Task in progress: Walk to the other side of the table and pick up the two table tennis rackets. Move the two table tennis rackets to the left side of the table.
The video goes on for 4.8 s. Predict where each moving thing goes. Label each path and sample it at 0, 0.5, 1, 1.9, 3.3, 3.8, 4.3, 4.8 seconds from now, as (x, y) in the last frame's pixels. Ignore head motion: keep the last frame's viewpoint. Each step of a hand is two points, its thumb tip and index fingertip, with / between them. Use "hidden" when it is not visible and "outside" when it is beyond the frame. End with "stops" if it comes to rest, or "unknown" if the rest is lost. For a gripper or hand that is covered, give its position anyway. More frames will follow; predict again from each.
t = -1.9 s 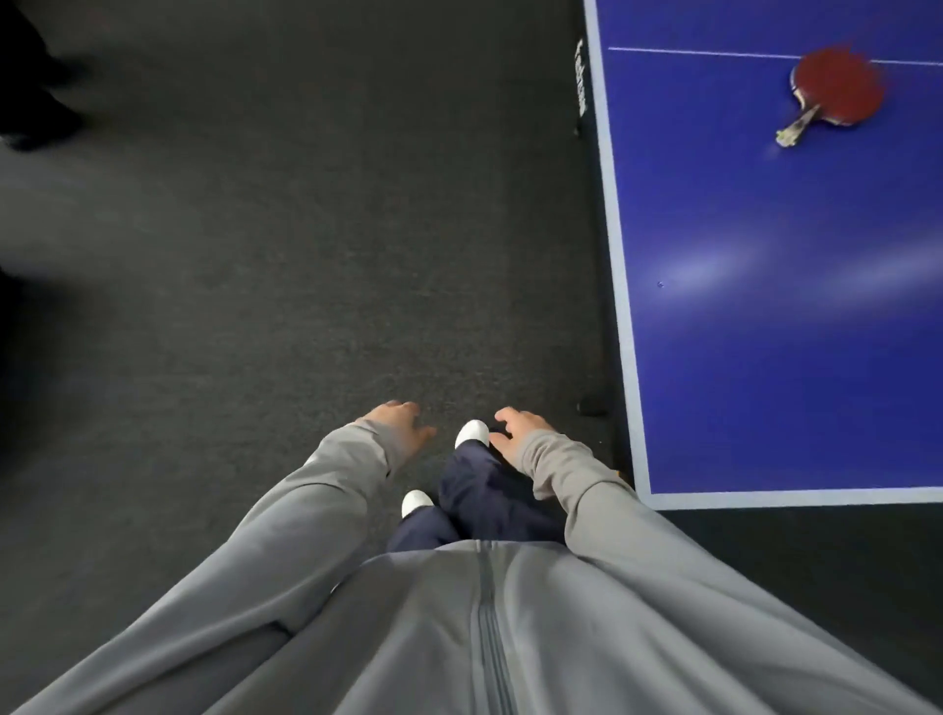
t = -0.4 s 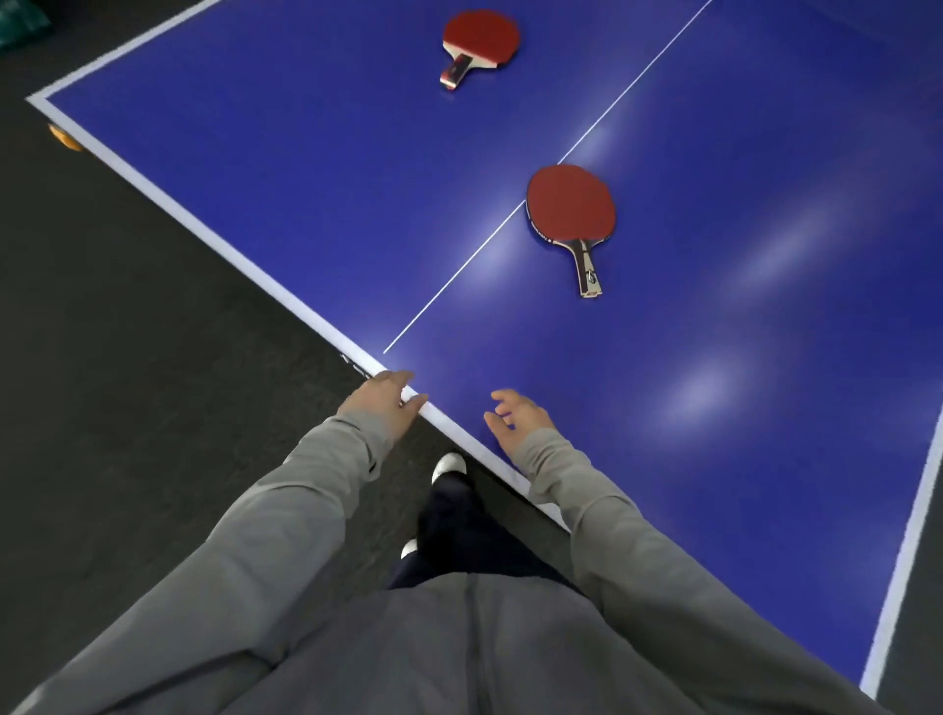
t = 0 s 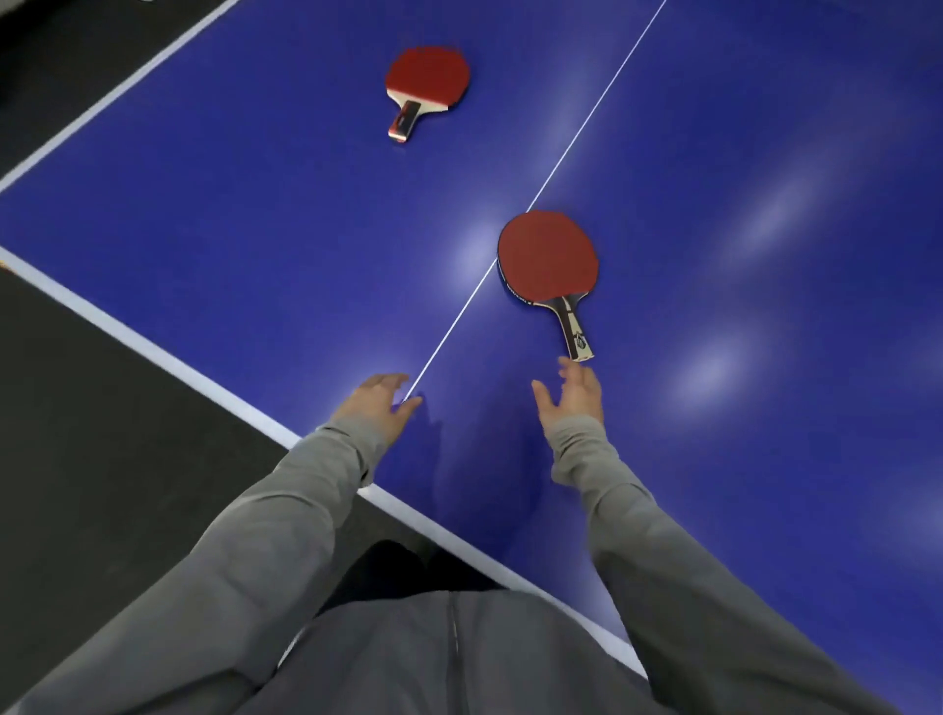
red racket with long black and cream handle: (550, 267) (549, 270) (540, 238) (533, 211) (422, 240) (425, 243) (441, 257) (541, 403)
red racket with short red and black handle: (424, 84) (424, 84) (424, 84) (414, 129) (377, 255) (373, 242) (472, 292) (558, 467)
left hand: (416, 395)/(400, 375) (391, 304)/(385, 291) (405, 160)/(383, 139) (400, 200)/(391, 202) (394, 285)/(403, 319) (388, 322)/(380, 318) (389, 336)/(394, 330) (447, 470)/(457, 456)
right hand: (536, 383)/(559, 361) (551, 339)/(581, 339) (510, 312)/(526, 318) (499, 279)/(517, 291) (384, 304)/(411, 311) (447, 352)/(458, 344) (454, 398)/(489, 383) (473, 572)/(520, 558)

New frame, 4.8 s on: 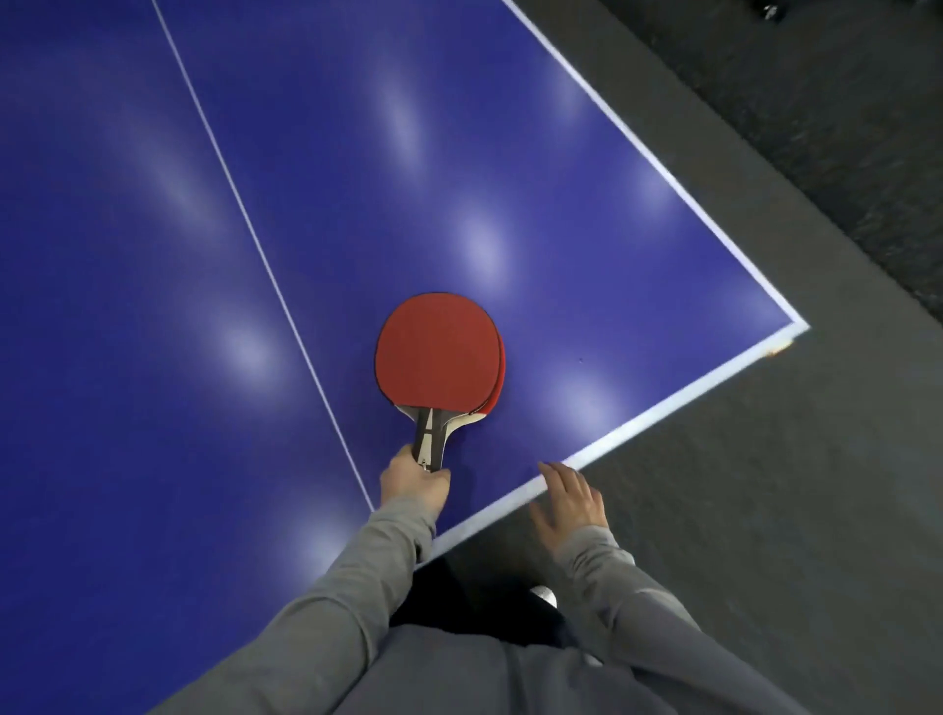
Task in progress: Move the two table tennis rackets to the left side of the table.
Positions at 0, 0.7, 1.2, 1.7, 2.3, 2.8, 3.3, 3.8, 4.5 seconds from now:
red racket with long black and cream handle: (438, 361) (807, 452) (900, 354) (905, 248) (811, 144) (749, 48) outside outside outside
red racket with short red and black handle: (494, 380) (869, 510) outside outside (850, 145) (781, 46) outside outside outside
left hand: (442, 472)/(436, 458) (761, 551)/(749, 533) (866, 430)/(854, 418) (906, 319)/(888, 312) (843, 204)/(847, 197) (786, 96)/(779, 95) (734, 2)/outside outside outside
right hand: (531, 499)/(540, 456) (793, 656)/(795, 637) (920, 523)/(916, 513) outside/(942, 361) (911, 223)/(895, 220) (839, 125)/(824, 130) (762, 29)/(749, 32) outside outside

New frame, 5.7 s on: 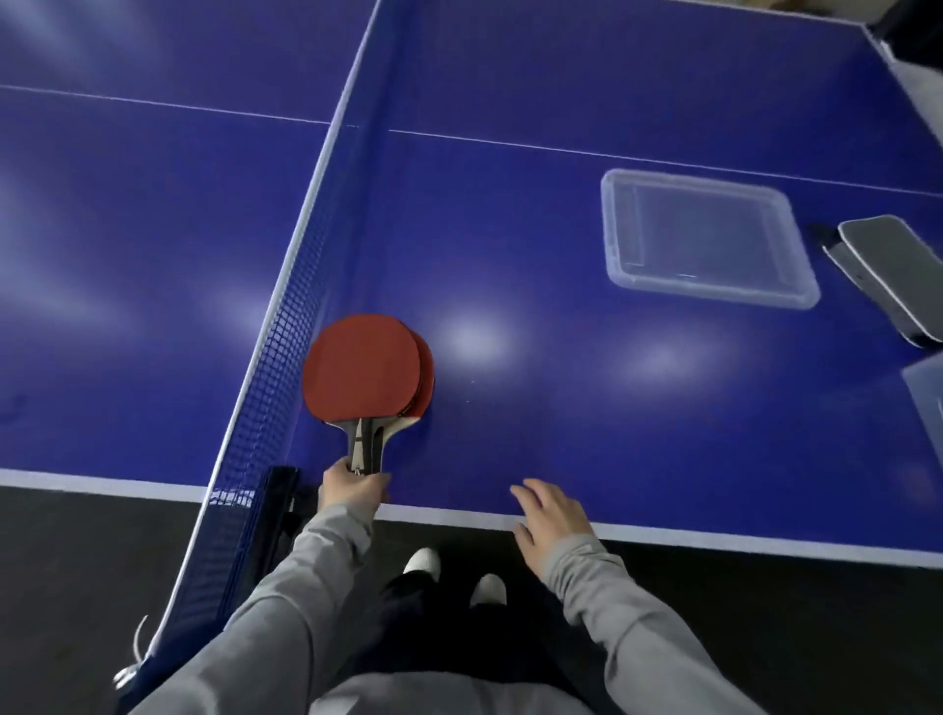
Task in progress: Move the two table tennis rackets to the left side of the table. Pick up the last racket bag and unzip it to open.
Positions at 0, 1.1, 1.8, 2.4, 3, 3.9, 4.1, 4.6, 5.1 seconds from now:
left hand: (385, 481)/(376, 477) (381, 460)/(347, 431) (410, 471)/(383, 415) (607, 544)/(606, 498) outside/(919, 655) outside outside outside outside
right hand: (513, 514)/(512, 477) (479, 474)/(487, 441) (486, 493)/(500, 460) (669, 633)/(691, 600) outside outside outside outside outside

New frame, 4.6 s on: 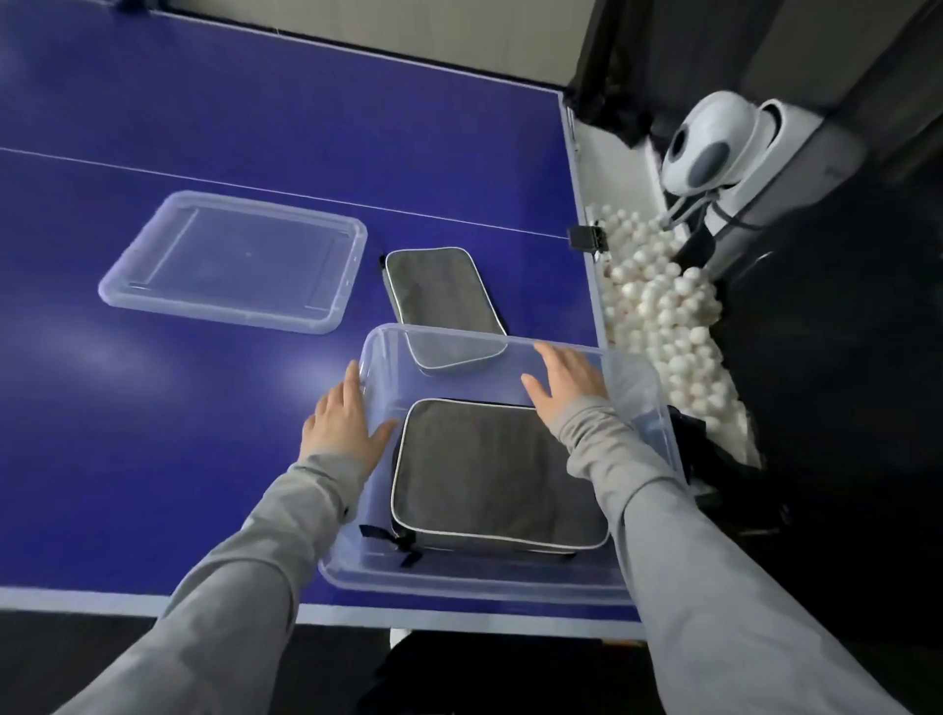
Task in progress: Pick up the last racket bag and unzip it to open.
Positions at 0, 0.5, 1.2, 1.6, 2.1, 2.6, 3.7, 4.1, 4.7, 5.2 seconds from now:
gray zippered racket bag with white piping: (443, 304) (443, 304) (439, 304) (444, 277) (465, 231) (445, 368) outside outside outside outside
left hand: (397, 414)/(346, 361) (403, 417)/(349, 360) (395, 421)/(348, 364) (395, 420)/(347, 363) (393, 406)/(351, 364) (345, 334)/(355, 336) outside outside outside outside
right hand: (527, 372)/(540, 337) (486, 313)/(503, 300) (472, 336)/(496, 341) (470, 291)/(493, 278) (499, 287)/(532, 257) (510, 447)/(529, 389) outside outside outside (1, 325)/outside

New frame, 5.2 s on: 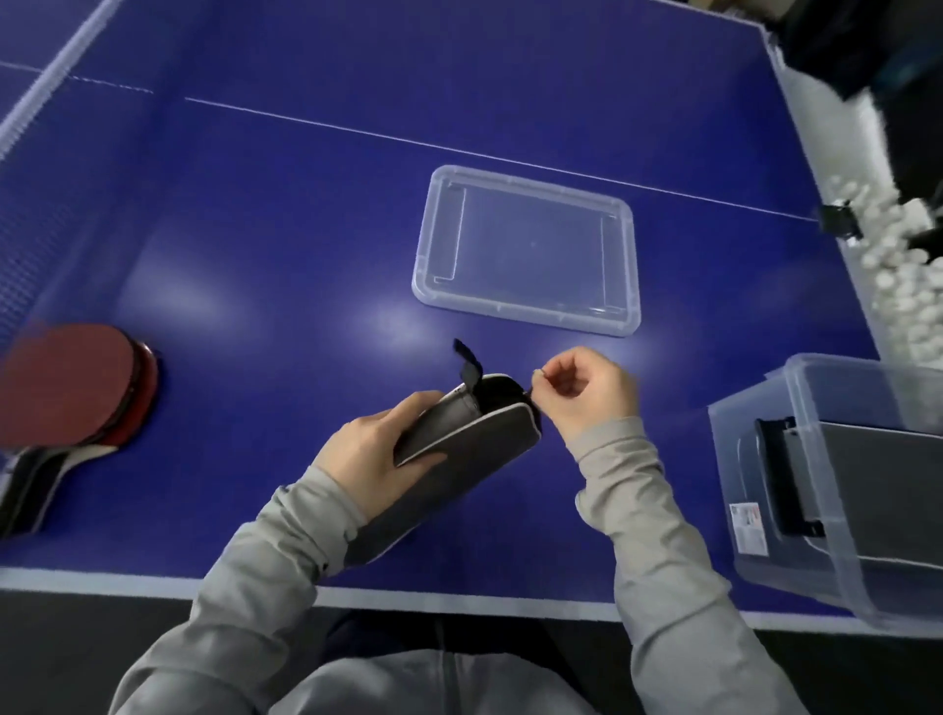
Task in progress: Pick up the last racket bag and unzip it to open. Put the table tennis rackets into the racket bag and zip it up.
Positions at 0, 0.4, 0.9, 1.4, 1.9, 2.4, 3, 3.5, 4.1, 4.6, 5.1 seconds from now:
gray zippered racket bag with white piping: (446, 463) (391, 444) (403, 444) (394, 375) (430, 362) (423, 358) (456, 444) (474, 426) (446, 463) stops
left hand: (447, 456)/(447, 394) (384, 405)/(369, 345) (365, 375)/(349, 335) (328, 316)/(309, 316) (357, 324)/(320, 329) (358, 337)/(319, 355) (394, 378)/(373, 366) (492, 432)/(449, 393) (302, 459)/(299, 437) (413, 528)/(375, 438) (394, 528)/(369, 431)
right hand: (536, 375)/(543, 378) (552, 388)/(558, 388) (543, 389)/(538, 386) (543, 430)/(539, 428) (535, 474)/(538, 475) (455, 483)/(462, 480) (543, 446)/(520, 462) (503, 432)/(495, 432) (585, 474)/(582, 477) (493, 517)/(507, 459) (501, 515)/(512, 460)

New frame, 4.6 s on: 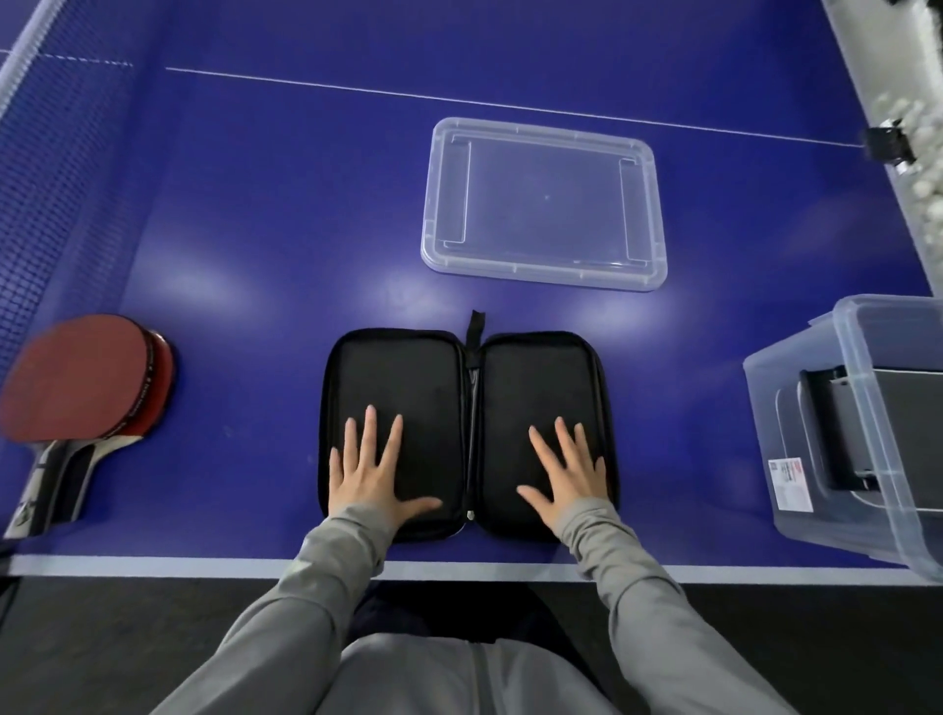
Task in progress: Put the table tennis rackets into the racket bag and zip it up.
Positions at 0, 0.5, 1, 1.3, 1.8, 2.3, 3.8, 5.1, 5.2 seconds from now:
red racket with long black and cream handle: (71, 388) (71, 388) (71, 388) (71, 388) (89, 385) (174, 361) (542, 397) (608, 418) (608, 418)
red racket with short red and black handle: (153, 395) (153, 395) (153, 395) (153, 395) (183, 391) (275, 371) hidden hidden hidden
gray zippered racket bag with white piping: (470, 433) (466, 430) (464, 430) (464, 430) (464, 430) (464, 430) (464, 430) (517, 441) (545, 421)
left hand: (440, 500)/(395, 412) (422, 501)/(388, 406) (342, 454)/(328, 401) (114, 463)/(39, 427) (108, 475)/(69, 477) (204, 461)/(176, 464) (548, 477)/(510, 463) (480, 510)/(469, 445) (544, 514)/(546, 453)
right hand: (521, 485)/(532, 426) (528, 483)/(537, 427) (510, 463)/(534, 415) (455, 450)/(476, 410) (485, 476)/(510, 442) (533, 478)/(560, 447) (610, 483)/(614, 444) (599, 434)/(600, 426) (581, 411)/(578, 426)

